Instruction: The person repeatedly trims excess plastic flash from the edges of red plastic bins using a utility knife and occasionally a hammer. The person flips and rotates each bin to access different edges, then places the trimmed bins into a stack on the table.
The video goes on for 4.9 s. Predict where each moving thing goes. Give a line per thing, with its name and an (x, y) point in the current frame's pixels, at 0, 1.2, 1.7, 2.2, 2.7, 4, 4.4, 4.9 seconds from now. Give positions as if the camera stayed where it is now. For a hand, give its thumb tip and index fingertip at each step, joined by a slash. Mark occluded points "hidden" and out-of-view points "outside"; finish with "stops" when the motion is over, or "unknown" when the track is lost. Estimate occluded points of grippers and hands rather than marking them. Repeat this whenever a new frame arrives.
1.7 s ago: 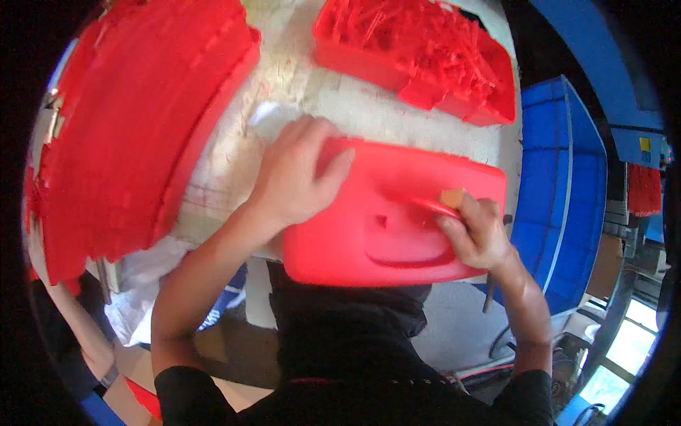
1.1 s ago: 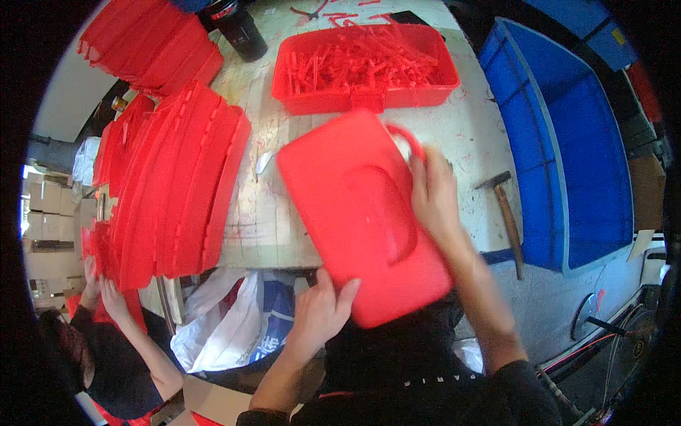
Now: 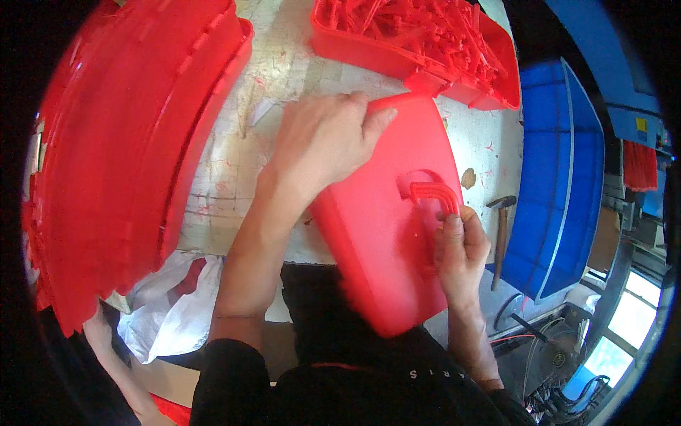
red plastic toolbox lid: (388, 218) (371, 242) (393, 246) (369, 261) (395, 224) (350, 303) stops
red plastic carry handle: (449, 213) (418, 274) (406, 237) (381, 259) (414, 195) (385, 310) (392, 315) (393, 315)
yellow-handled utility knife: hidden (430, 133) (430, 133) (418, 152) (494, 299) (426, 312) (421, 308) (417, 331)
left hand: (388, 111)/(356, 113) (406, 136)/(406, 105) (326, 200)/(337, 170) (362, 254)/(375, 228) (414, 181)/(411, 142) (304, 317)/(304, 253) (311, 323)/(316, 265) (311, 327)/(314, 268)
right hand: (449, 218)/(439, 217) (381, 204)/(397, 203) (444, 176)/(439, 157) (422, 163)/(425, 148) (465, 307)/(463, 278) (398, 294)/(396, 294) (398, 284)/(395, 284) (392, 311)/(393, 309)

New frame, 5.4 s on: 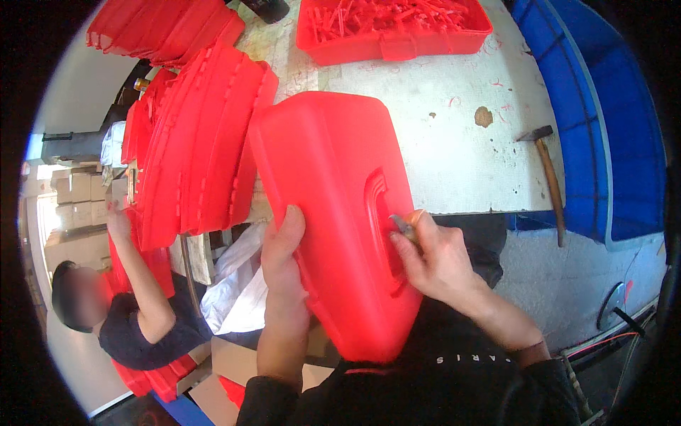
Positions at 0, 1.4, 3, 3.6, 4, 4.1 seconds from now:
red plastic toolbox lid: (338, 218) (97, 192) hidden hidden hidden hidden
red plastic toolbox lid: (168, 144) (168, 144) (168, 144) (382, 162) (395, 173) (391, 180)
yellow-handled utility knife: (408, 230) (472, 130) (473, 60) stops
left hand: (286, 209)/(304, 181) (60, 308)/(54, 261) (381, 123)/(374, 92) (288, 199)/(265, 170) (286, 184)/(274, 148) (283, 186)/(272, 149)
right hand: (395, 242)/(406, 224) (479, 142)/(482, 114) (552, 83)/(555, 67) (467, 202)/(465, 202) (514, 152)/(514, 134) (520, 140)/(520, 127)

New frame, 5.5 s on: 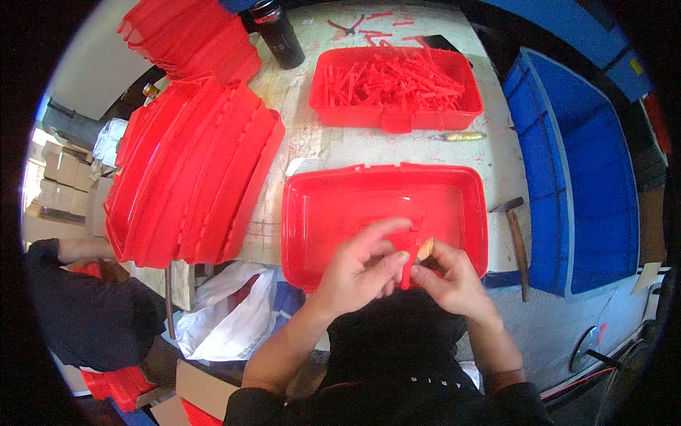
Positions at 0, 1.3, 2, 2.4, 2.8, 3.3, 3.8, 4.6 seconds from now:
red plastic toolbox lid: (383, 222) (374, 264) (376, 263) (376, 262) (379, 269) (391, 270) (397, 273) (400, 270)
thin red plastic strip: (408, 271) hidden (387, 187) (380, 185) (382, 182) (382, 191) (384, 188) (386, 184)
left hand: (400, 259)/(406, 236) (359, 174)/(355, 163) (374, 191)/(365, 181) (369, 185)/(363, 178) (372, 184)/(369, 176) (374, 190)/(369, 183) (377, 188)/(374, 181) (378, 186)/(378, 176)
right hand: (408, 273)/(409, 267) (434, 210)/(434, 199) (399, 194)/(400, 184) (383, 186)/(380, 201) (387, 185)/(394, 190) (386, 192)/(380, 199) (390, 189)/(393, 191) (394, 179)/(387, 190)

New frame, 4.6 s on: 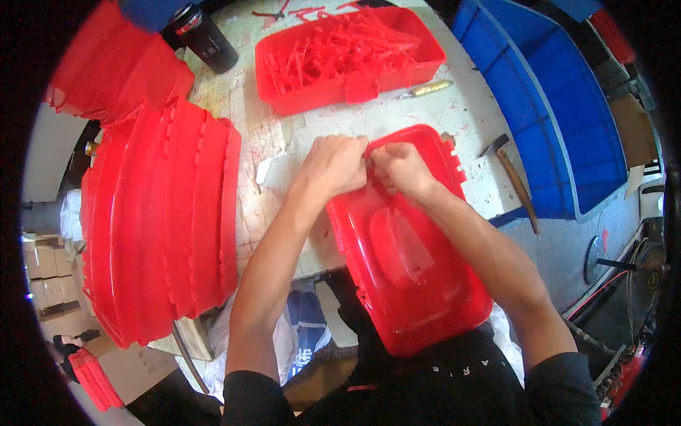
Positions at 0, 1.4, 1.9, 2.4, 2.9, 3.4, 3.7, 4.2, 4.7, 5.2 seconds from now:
red plastic toolbox lid: (410, 243) (297, 249) (412, 166) (430, 201) (430, 214) (392, 165) (383, 156) (340, 164) (389, 152) (426, 149)
wooden-handled hammer: (516, 181) (516, 181) (516, 181) (516, 181) (516, 181) (516, 181) (516, 181) (505, 166) (464, 267) (453, 261)
thin red plastic strip: (367, 159) hidden (431, 226) (433, 243) (429, 249) (424, 251) (424, 256) (413, 266) (415, 256) (416, 263)
left hand: (359, 164)/(355, 153) (220, 383)/(190, 346) (387, 365)/outside (55, 255)/outside (56, 246)/(135, 21) (405, 275)/(416, 279) (417, 240)/(428, 249) (409, 247)/(417, 248) (417, 244)/(423, 252) (424, 245)/(429, 250)
right hand: (375, 151)/(371, 165) (411, 205)/(421, 203) (438, 225)/(431, 239) (439, 241)/(433, 256) (437, 249)/(430, 263) (434, 253)/(428, 268) (428, 259)/(423, 271) (508, 204)/(521, 181) (473, 295)/(479, 272) (467, 277)/(468, 256)

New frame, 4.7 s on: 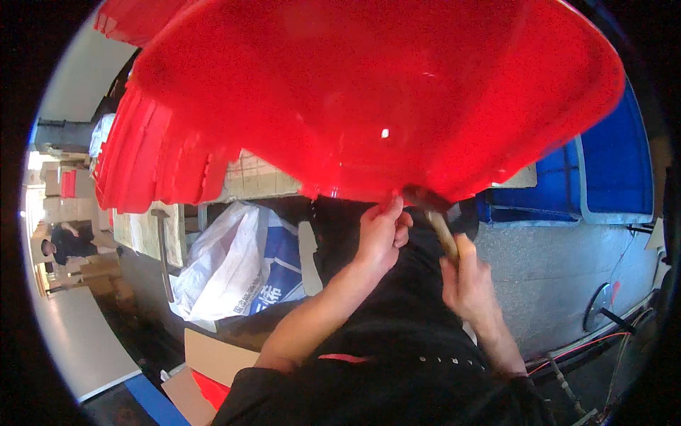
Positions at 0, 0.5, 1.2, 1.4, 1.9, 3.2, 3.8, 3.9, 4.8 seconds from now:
red plastic toolbox lid: (378, 91) (414, 92) (374, 96) (349, 111) (350, 121) (364, 130) (364, 130) (367, 132) (302, 157)
wooden-handled hammer: (443, 234) (420, 219) (529, 181) (527, 179) (518, 169) stops
thin red plastic strip: (392, 207) (392, 215) (391, 227) (399, 230) hidden hidden hidden hidden hidden
thin red plastic strip: hidden hidden hidden hidden hidden hidden (463, 61) (408, 73) (415, 138)
left hand: (396, 194)/(402, 205) (404, 197)/(408, 205) (391, 196)/(393, 201) (392, 196)/(404, 198) (354, 164)/(360, 143) outside (285, 211)/(287, 214) (315, 223)/(316, 213) (355, 107)/(356, 102)
right hand: (446, 271)/(457, 245) (441, 245)/(447, 220) (515, 191)/(528, 173) (466, 201)/(499, 150) (423, 106)/(420, 97) outside (474, 73)/(471, 72) (424, 74)/(426, 79) (420, 149)/(425, 135)

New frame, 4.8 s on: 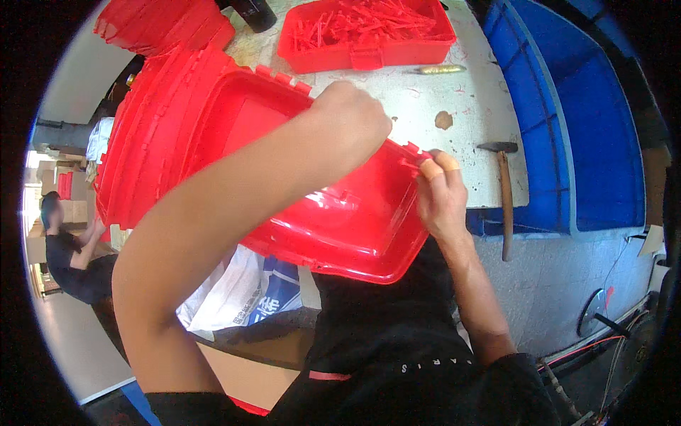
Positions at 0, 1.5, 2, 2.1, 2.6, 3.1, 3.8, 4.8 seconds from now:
red plastic toolbox lid: (303, 181) (343, 127) (336, 130) (340, 116) (358, 109) (374, 125) (371, 129) (366, 126)
thin red plastic strip: hidden (159, 238) (143, 250) (137, 208) (148, 180) (135, 233) (126, 244) (160, 224)
thin red plastic strip: (413, 163) (398, 226) (397, 223) (396, 224) (385, 229) (384, 234) (378, 234) (383, 229)
left hand: (356, 134)/(357, 128) (352, 217)/(347, 201) (378, 226)/(396, 226) (386, 217)/(404, 216) (378, 210)/(396, 224) (374, 217)/(384, 226) (367, 218)/(377, 218) (373, 214)/(381, 216)
right hand: (416, 173)/(422, 161) (401, 237)/(400, 236) (401, 236)/(405, 237) (398, 234)/(403, 232) (470, 208)/(522, 178) (450, 217)/(460, 177) (445, 221)/(457, 183) (504, 220)/(513, 203)

